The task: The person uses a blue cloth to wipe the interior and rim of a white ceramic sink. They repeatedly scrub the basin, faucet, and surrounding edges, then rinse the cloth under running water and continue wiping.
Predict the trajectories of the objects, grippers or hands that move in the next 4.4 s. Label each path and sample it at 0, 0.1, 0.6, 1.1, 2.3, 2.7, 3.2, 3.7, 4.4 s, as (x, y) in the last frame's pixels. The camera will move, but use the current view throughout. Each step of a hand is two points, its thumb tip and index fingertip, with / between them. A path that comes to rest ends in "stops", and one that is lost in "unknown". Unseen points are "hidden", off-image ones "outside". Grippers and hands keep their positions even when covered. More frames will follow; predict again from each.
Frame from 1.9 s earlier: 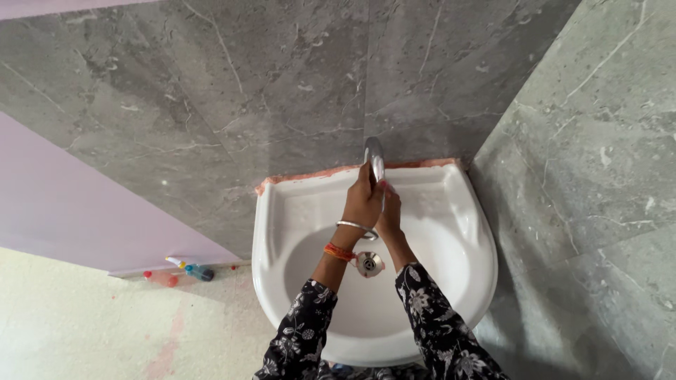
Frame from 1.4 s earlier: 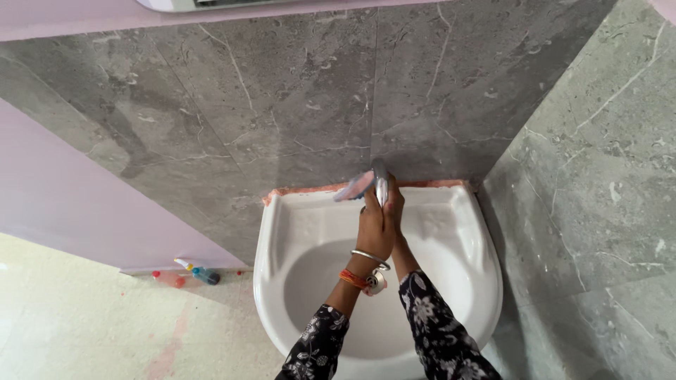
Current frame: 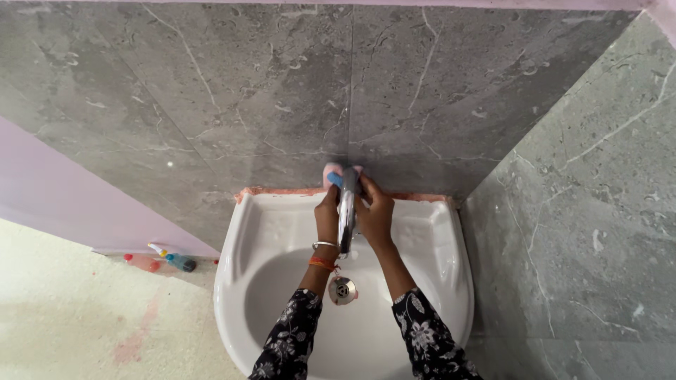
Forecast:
blue and pink cloth: (337, 175) (336, 171) (334, 196) (363, 210) (362, 219) (363, 244) (325, 228) (329, 221) (357, 247)
left hand: (345, 199)/(338, 184) (347, 197)/(339, 181) (345, 218)/(340, 214) (330, 209)/(334, 203) (330, 214)/(332, 204) (326, 242)/(329, 228) (294, 255)/(300, 231) (291, 261)/(299, 231) (287, 266)/(297, 231)
right hand: (352, 192)/(360, 171) (353, 191)/(360, 169) (349, 216)/(351, 201) (380, 208)/(382, 200) (361, 235)/(364, 219) (363, 243)/(366, 234) (315, 248)/(325, 226) (310, 240)/(323, 219) (365, 261)/(353, 242)

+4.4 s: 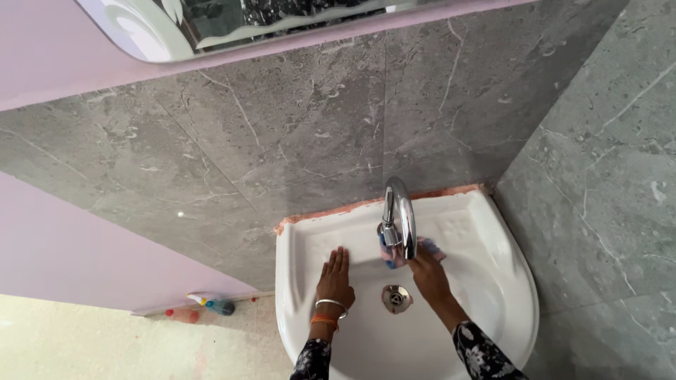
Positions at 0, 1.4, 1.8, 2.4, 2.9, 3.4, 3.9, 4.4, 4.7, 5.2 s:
blue and pink cloth: (407, 251) (404, 247) (385, 255) (404, 255) (418, 247) (382, 257) (385, 254) (416, 259) (423, 246) (396, 193)
left hand: (342, 285)/(343, 250) (347, 286)/(344, 248) (348, 288)/(344, 248) (344, 283)/(343, 246) (345, 287)/(343, 248) (349, 290)/(344, 247) (350, 292)/(344, 248) (355, 288)/(347, 246) (357, 270)/(349, 243) (414, 230)/(396, 215)
right hand: (418, 263)/(401, 248) (401, 226)/(395, 227) (398, 243)/(388, 241) (374, 244)/(372, 235) (417, 253)/(417, 237) (384, 258)/(385, 250) (390, 262)/(390, 248) (412, 245)/(410, 226) (413, 227)/(408, 212) (401, 196)/(398, 182)

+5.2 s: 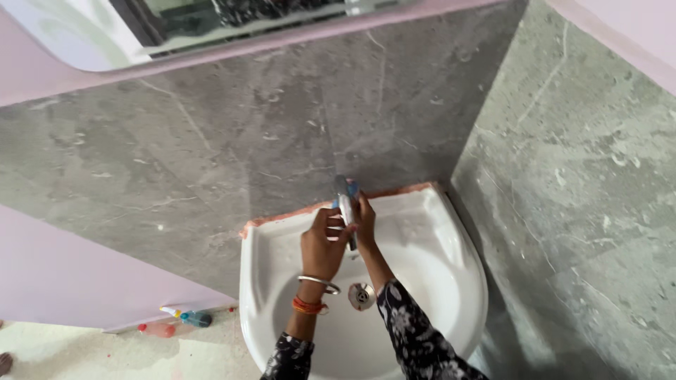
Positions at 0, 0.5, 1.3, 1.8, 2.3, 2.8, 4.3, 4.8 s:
blue and pink cloth: (350, 192) (348, 222) (339, 198) (333, 183) (335, 189) (356, 195) (355, 183) (364, 217)
left hand: (355, 226)/(340, 212) (350, 232)/(338, 218) (354, 231)/(342, 217) (364, 230)/(348, 228) (363, 230)/(347, 228) (358, 238)/(340, 232) (353, 241)/(342, 237) (321, 211)/(323, 197)
right hand: (354, 196)/(352, 182) (346, 221)/(344, 202) (348, 222)/(345, 209) (347, 191)/(332, 183) (360, 196)/(345, 189) (359, 193)/(360, 188) (327, 171)/(334, 178) (341, 243)/(333, 234)

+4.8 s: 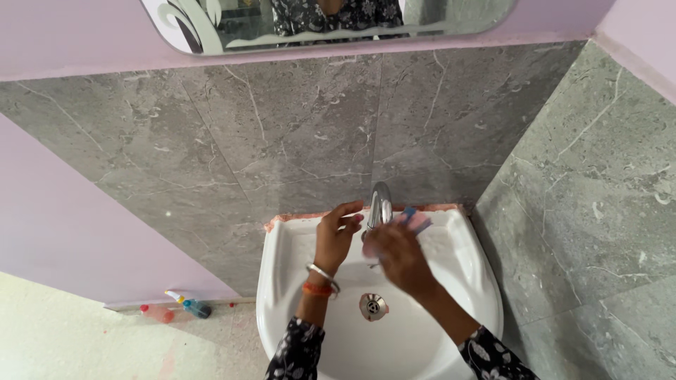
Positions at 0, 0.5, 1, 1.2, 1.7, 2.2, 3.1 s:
blue and pink cloth: (401, 226) (391, 238) (377, 205) (383, 226) (385, 246) (373, 273) (405, 277)
left hand: (357, 217)/(360, 203) (372, 227)/(374, 199) (386, 242)/(369, 207) (390, 240)/(364, 216) (392, 241)/(375, 206) (388, 242)/(372, 207) (385, 247)/(372, 207)
right hand: (375, 248)/(370, 238) (395, 236)/(395, 217) (387, 201)/(386, 192) (387, 224)/(384, 207) (390, 249)/(382, 232) (382, 260)/(375, 251) (417, 267)/(419, 255)

